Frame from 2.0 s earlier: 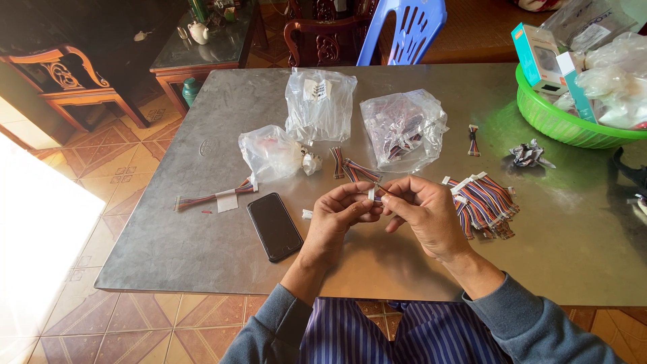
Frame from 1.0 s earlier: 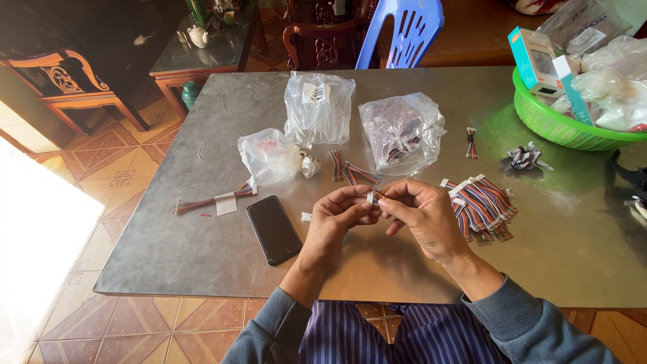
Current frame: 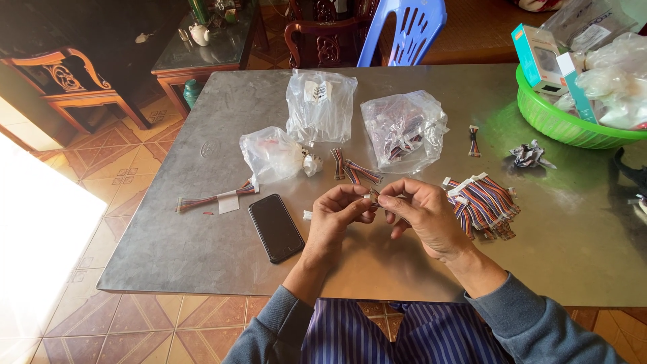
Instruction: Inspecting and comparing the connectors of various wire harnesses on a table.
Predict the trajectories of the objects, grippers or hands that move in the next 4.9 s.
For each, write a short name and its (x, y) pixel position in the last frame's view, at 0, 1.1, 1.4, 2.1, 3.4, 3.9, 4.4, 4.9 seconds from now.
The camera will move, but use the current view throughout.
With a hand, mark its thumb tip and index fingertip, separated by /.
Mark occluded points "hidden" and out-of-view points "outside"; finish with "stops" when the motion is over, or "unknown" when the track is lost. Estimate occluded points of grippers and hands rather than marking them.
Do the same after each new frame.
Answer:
right hand: (381, 198)/(379, 200) (378, 202)/(380, 201) (379, 199)/(381, 200) (390, 198)/(391, 199) (390, 202)/(392, 204) stops

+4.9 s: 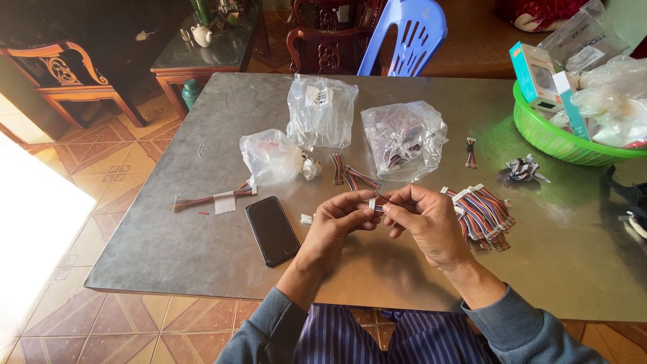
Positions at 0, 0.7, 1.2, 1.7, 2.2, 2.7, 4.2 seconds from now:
left hand: (372, 211)/(372, 192) (372, 212)/(373, 192) (371, 211)/(371, 193) (372, 212)/(372, 193) (372, 213)/(372, 194) (372, 212)/(373, 195) (367, 202)/(372, 205)

